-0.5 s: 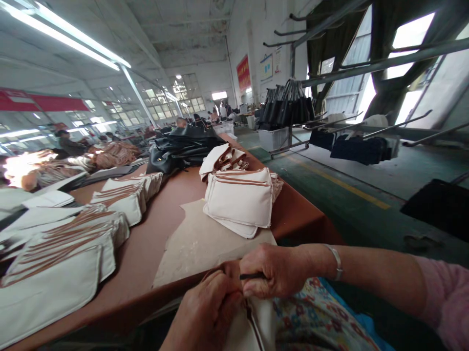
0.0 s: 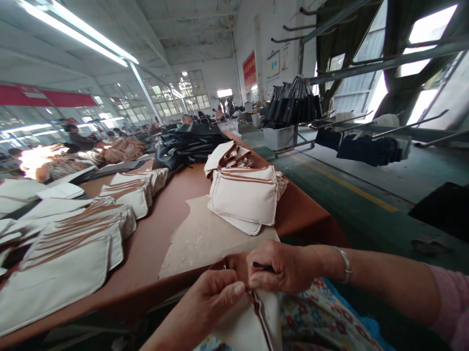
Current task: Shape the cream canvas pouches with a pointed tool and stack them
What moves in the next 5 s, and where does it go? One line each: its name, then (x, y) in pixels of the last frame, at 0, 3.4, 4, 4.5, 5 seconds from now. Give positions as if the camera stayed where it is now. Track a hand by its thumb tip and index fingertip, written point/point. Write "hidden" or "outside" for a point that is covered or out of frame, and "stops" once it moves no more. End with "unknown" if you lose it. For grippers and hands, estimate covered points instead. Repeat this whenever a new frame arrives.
cream canvas pouch with brown trim: (249, 317) (239, 185) (239, 185) (239, 194) (238, 195)
right hand: (254, 289)/(263, 287) (293, 199)/(291, 201) (290, 198)/(289, 196) (293, 203)/(287, 200) (293, 205)/(286, 200)

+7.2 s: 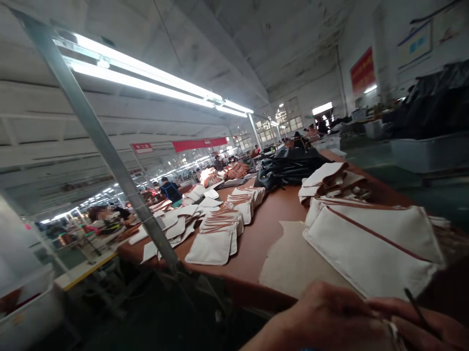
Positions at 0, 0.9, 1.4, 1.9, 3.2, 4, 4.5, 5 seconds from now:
dark pointed tool: hidden outside (452, 322) (439, 317) outside outside (449, 344) outside
cream canvas pouch with brown trim: (396, 339) outside outside outside outside outside (359, 321) outside
left hand: (385, 337)/(387, 332) (401, 327)/(389, 338) (404, 345)/outside (412, 345)/outside outside (417, 347)/outside unknown

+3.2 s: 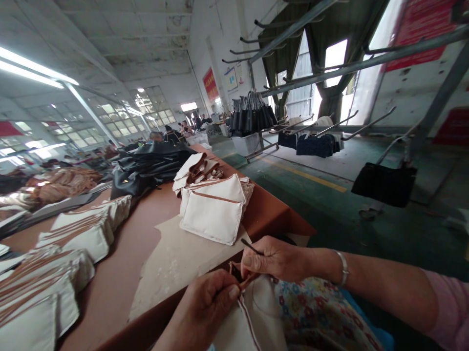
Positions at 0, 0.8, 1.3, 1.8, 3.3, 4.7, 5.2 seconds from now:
dark pointed tool: (252, 248) (257, 232) (235, 255) (244, 232) (248, 263) (249, 245) (256, 251)
cream canvas pouch with brown trim: (251, 316) (245, 296) (211, 284) (233, 279) (245, 309) (254, 306) (256, 311)
left hand: (244, 284)/(236, 307) (221, 274)/(210, 297) unknown
right hand: (244, 267)/(250, 283) (248, 260)/(254, 265) (238, 300)/(236, 285) (234, 262)/(228, 252) (241, 276)/(245, 281) (245, 276)/(249, 278) (249, 276)/(246, 277)

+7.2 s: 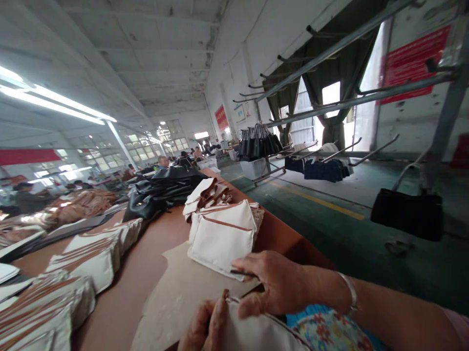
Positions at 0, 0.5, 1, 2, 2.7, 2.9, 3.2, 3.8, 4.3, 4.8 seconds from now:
dark pointed tool: (242, 273) (191, 245) (238, 211) (236, 215) (254, 269) (251, 285) (256, 290) (266, 309) (279, 279) (278, 278)
cream canvas pouch with brown trim: (256, 330) (208, 284) (219, 242) (225, 223) stops
cream canvas pouch with brown trim: (221, 245) (221, 245) (224, 251) (229, 266) (240, 304) (239, 325) outside outside outside (276, 350)
right hand: (241, 320)/(233, 280) (193, 264)/(193, 258) (229, 220)/(229, 223) (233, 221)/(234, 219) (238, 280)/(230, 284) (240, 306)/(242, 296) (248, 317)/(251, 312) (259, 314)/(262, 321) (269, 306)/(274, 318) (271, 303)/(281, 313)

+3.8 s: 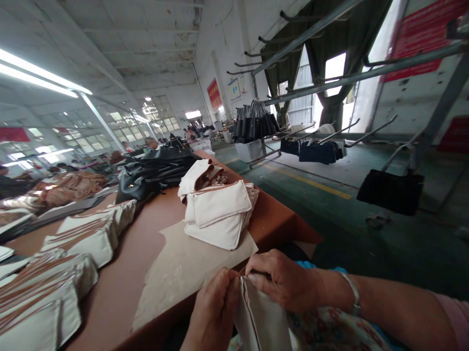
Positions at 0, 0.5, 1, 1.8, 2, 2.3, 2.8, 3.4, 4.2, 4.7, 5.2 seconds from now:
dark pointed tool: (259, 274) (272, 248) (272, 248) (279, 253) (284, 259) (294, 285) (281, 250) (280, 256) (275, 253) (257, 244) (255, 250)
cream canvas pouch with brown trim: (260, 319) (272, 305) (278, 298) (282, 307) (284, 308) (285, 311) (291, 303) (283, 305) (281, 309) (282, 305) (259, 306)
left hand: (240, 278)/(239, 296) (255, 280)/(250, 294) (263, 276)/(262, 290) (258, 272)/(261, 291) (260, 266)/(267, 284) (268, 276)/(267, 295) (268, 284)/(261, 303) (261, 273)/(261, 295) (260, 292)/(248, 305) (262, 285)/(245, 302) unknown
right hand: (252, 279)/(255, 284) (262, 272)/(266, 282) (265, 269)/(273, 277) (268, 282)/(264, 282) (271, 281)/(270, 287) (280, 289)/(276, 296) (273, 272)/(277, 285) (271, 287)/(274, 290) (270, 286)/(276, 289) (257, 277)/(253, 260) (263, 273)/(255, 258)

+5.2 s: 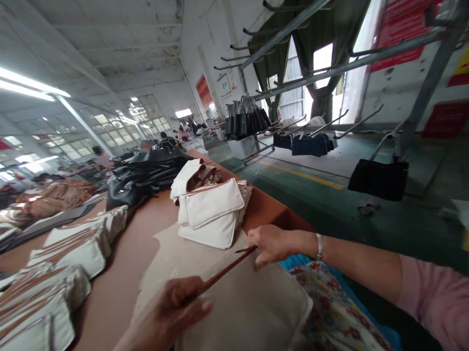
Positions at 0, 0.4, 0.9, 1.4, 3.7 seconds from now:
dark pointed tool: (245, 250) (250, 243) (250, 253) (257, 298) hidden
cream canvas pouch with brown trim: (245, 307) (245, 313) (246, 314) (251, 324) (259, 330)
right hand: (254, 271)/(246, 257) (249, 284)/(244, 278) (249, 288)/(242, 273) (252, 291)/(249, 286) (271, 309)/(265, 308)

